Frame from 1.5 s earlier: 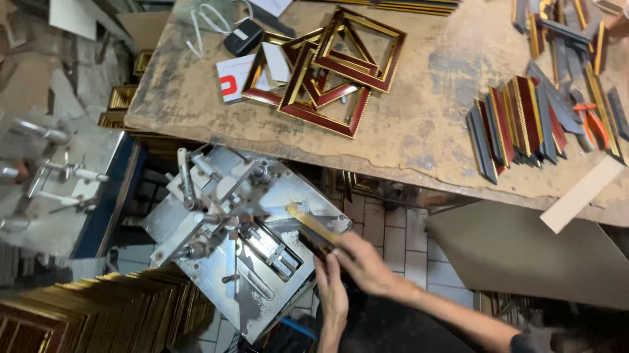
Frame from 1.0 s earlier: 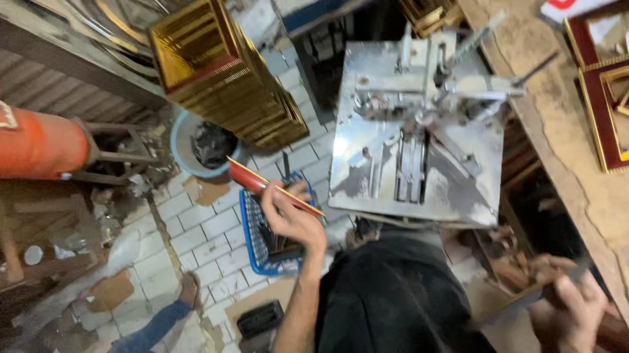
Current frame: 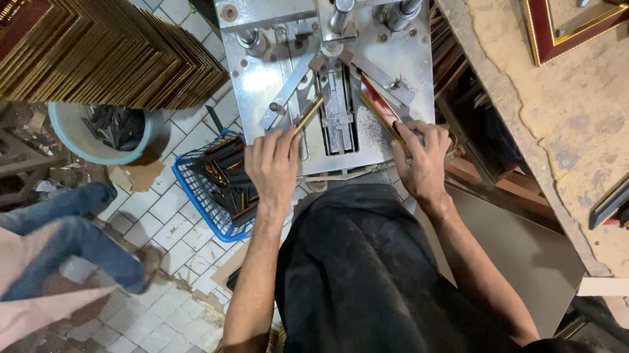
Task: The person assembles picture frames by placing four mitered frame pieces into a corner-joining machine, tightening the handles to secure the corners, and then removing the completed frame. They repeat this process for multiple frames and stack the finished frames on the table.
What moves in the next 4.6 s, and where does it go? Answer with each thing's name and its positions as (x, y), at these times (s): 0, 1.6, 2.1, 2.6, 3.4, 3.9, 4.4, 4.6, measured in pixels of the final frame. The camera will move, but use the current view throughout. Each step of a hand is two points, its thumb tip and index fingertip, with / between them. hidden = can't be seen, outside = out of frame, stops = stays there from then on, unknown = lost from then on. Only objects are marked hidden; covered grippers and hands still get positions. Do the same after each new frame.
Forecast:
red and gold mitered strip 1: (305, 118) hidden hidden (305, 85) (310, 162) stops
red and gold mitered strip 2: (383, 110) hidden hidden (373, 86) stops
red and gold mitered strip 3: hidden hidden hidden hidden (260, 173) (246, 167) (300, 101) (300, 90)
red and gold mitered strip 4: hidden hidden hidden hidden (442, 216) (365, 144) (348, 146) (386, 113)
left hand: (303, 137)/(294, 128) (293, 93)/(272, 73) (286, 94)/(268, 71) (336, 113)/(339, 96) (246, 189)/(241, 178) (253, 187)/(246, 171) (285, 126)/(283, 110) (296, 126)/(292, 108)

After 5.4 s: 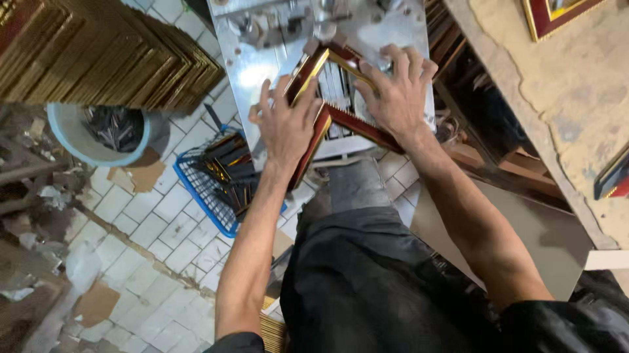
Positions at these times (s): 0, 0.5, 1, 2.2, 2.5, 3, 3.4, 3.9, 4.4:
red and gold mitered strip 1: (310, 147) (298, 199) (318, 159) hidden hidden hidden hidden hidden hidden
red and gold mitered strip 2: (364, 128) (319, 131) (304, 63) hidden hidden hidden hidden hidden hidden
red and gold mitered strip 3: (307, 75) (378, 90) (358, 68) hidden hidden hidden hidden hidden hidden
red and gold mitered strip 4: (354, 65) (391, 173) (369, 150) hidden hidden hidden hidden hidden hidden
red and gold picture frame 1: hidden hidden (337, 122) (352, 142) (354, 147) (336, 134) (337, 119) (409, 108) outside
left hand: (327, 112)/(322, 93) (302, 142)/(291, 134) (306, 95)/(297, 82) (320, 143)/(291, 108) (316, 144)/(301, 127) (307, 101)/(298, 95) (304, 103)/(294, 98) (315, 134)/(310, 123) (278, 131)/(270, 128)
right hand: (356, 87)/(365, 68) (388, 114)/(389, 92) (363, 89)/(365, 67) (389, 116)/(422, 104) (387, 128)/(408, 122) (367, 104)/(374, 95) (372, 91)/(394, 62) (476, 136)/(483, 131) (600, 146)/outside

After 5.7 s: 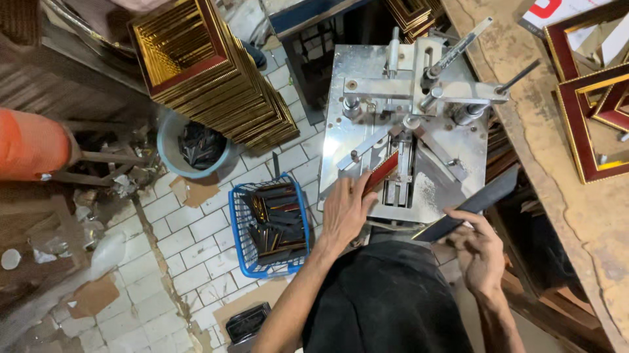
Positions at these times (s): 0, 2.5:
red and gold mitered strip 6: (470, 206) (433, 168)
left hand: (373, 196)/(364, 172) (399, 194)/(392, 181)
right hand: (468, 236)/(453, 213) (624, 264)/outside

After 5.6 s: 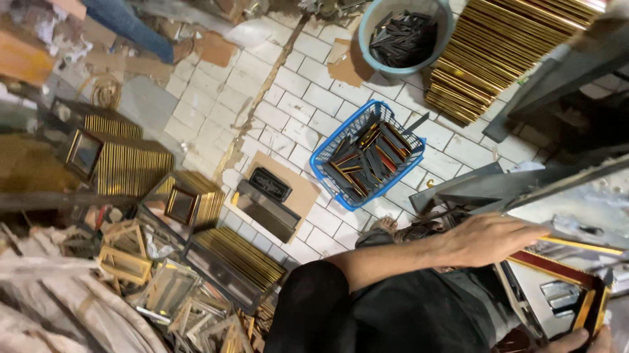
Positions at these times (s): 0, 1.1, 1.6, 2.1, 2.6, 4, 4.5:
red and gold mitered strip 5: (550, 267) (550, 267) (550, 267) (550, 267) (450, 277) hidden hidden
red and gold mitered strip 6: (588, 309) (588, 309) (588, 309) (588, 309) (549, 289) hidden hidden
red and gold mitered strip 7: (575, 243) (598, 265) (587, 263) (596, 264) (587, 321) hidden hidden
red and gold mitered strip 8: (602, 309) (595, 330) (613, 311) (622, 311) outside hidden hidden
red and gold picture frame 2: hidden hidden hidden hidden hidden (510, 340) (553, 302)
left hand: (533, 243)/(551, 231) (564, 267)/(589, 261) (556, 267)/(577, 256) (565, 281)/(589, 274) (506, 266)/(519, 256) (502, 274)/(516, 250) (554, 265)/(563, 254)
right hand: (584, 325)/(599, 322) outside (589, 323)/(615, 321) (596, 321)/(622, 326) (575, 348)/(594, 343) (563, 349)/outside (588, 328)/(611, 335)

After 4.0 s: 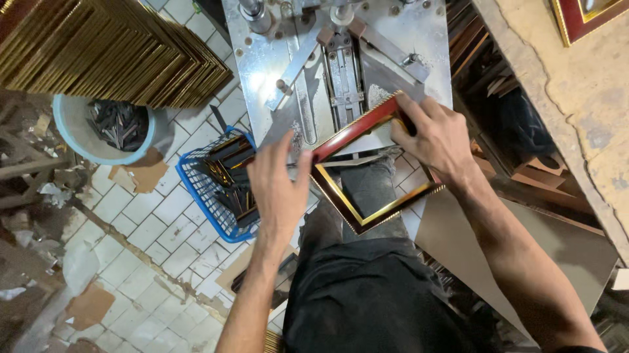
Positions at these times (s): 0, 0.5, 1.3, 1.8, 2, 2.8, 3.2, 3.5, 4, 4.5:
red and gold picture frame 1: hidden hidden outside outside outside outside outside (612, 100) (526, 119) (528, 108)
red and gold picture frame 2: (378, 162) (348, 111) (340, 149) (468, 140) (454, 136) (449, 81) (552, 36) (471, 97) (459, 140) (471, 131)
red and gold picture frame 3: outside outside outside outside outside outside (578, 80) (506, 111) (476, 136) (490, 124)
red and gold picture frame 4: (595, 14) (595, 14) (595, 14) (595, 14) (595, 14) (595, 14) (595, 14) (595, 14) outside outside
left hand: (311, 153)/(291, 131) (313, 99)/(303, 88) (313, 171)/(307, 173) (436, 133)/(412, 101) (411, 109)/(406, 121) (431, 78)/(429, 83) (515, 110)/(496, 72) (465, 139)/(467, 119) (462, 145)/(448, 123) (478, 136)/(458, 113)
right hand: (393, 118)/(399, 96) (379, 88)/(387, 72) (373, 174)/(360, 154) (531, 207)/(484, 176) (624, 123)/(580, 84) outside (615, 15)/(572, 36) (556, 67)/(570, 11) outside outside

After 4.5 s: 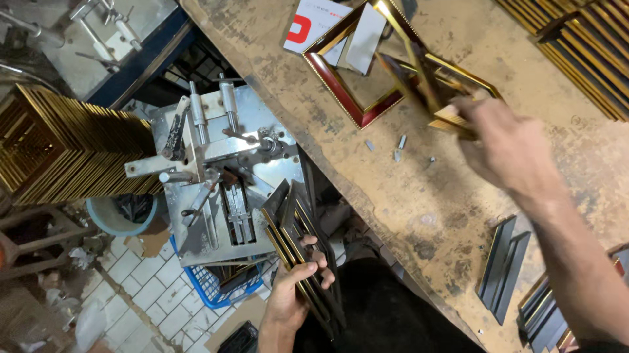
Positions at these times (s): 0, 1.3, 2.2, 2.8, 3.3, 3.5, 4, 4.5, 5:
red and gold picture frame 1: (303, 260) (303, 257) (388, 284) (460, 237) (452, 234) (436, 227) outside outside outside
red and gold picture frame 2: (314, 255) (318, 241) (364, 244) (464, 200) (440, 206) (428, 199) outside outside outside
red and gold picture frame 3: (309, 258) (309, 249) (375, 269) (461, 223) (445, 219) (430, 213) outside outside outside
red and gold picture frame 4: (457, 93) (626, 64) (422, 297) (460, 245) (458, 251) (439, 243) outside outside outside
red and gold picture frame 5: (423, 74) (602, 56) (389, 285) (443, 237) (435, 239) (421, 233) (626, 204) outside outside
red and gold picture frame 6: (362, 61) (569, 43) (389, 282) (457, 229) (446, 226) (431, 220) outside outside outside
left hand: (312, 262)/(313, 238) (308, 266)/(306, 225) (370, 308)/(402, 289) (394, 252)/(377, 179) (400, 226)/(386, 168) (382, 215)/(375, 170) (489, 203)/(473, 138) outside (589, 29)/(566, 13)
right hand: (462, 137)/(466, 114) (609, 102)/outside (420, 256)/(384, 238) (473, 257)/(497, 216) (474, 255)/(538, 210) (470, 242)/(500, 200) outside outside outside

